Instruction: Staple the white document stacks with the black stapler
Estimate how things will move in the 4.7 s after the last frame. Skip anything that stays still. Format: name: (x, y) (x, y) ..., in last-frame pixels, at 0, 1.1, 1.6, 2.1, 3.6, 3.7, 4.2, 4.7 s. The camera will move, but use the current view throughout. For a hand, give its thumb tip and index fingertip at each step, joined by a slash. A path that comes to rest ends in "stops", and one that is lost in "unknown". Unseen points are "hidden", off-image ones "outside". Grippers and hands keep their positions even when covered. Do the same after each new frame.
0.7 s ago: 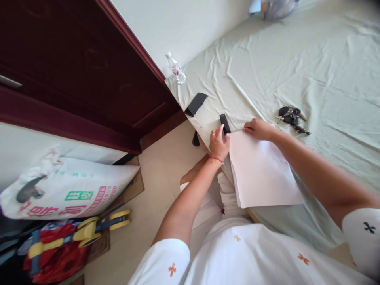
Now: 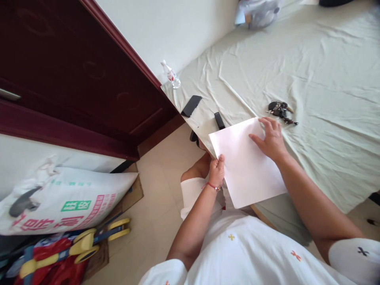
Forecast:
left hand: (223, 154)/(224, 166) (237, 206)/(240, 198) unknown
right hand: (250, 134)/(256, 119) (255, 143)/(253, 146) stops

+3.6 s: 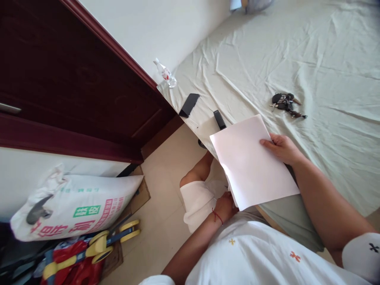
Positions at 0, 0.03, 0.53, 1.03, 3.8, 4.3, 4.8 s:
white paper stack: (253, 162) (253, 161) (253, 162) (253, 162) (251, 159) (255, 157) (265, 166)
right hand: (258, 141)/(258, 144) (258, 141)/(258, 144) (258, 141)/(258, 144) (259, 141)/(257, 144) (266, 135)/(266, 137) (267, 134)/(269, 135) (274, 139)/(278, 143)

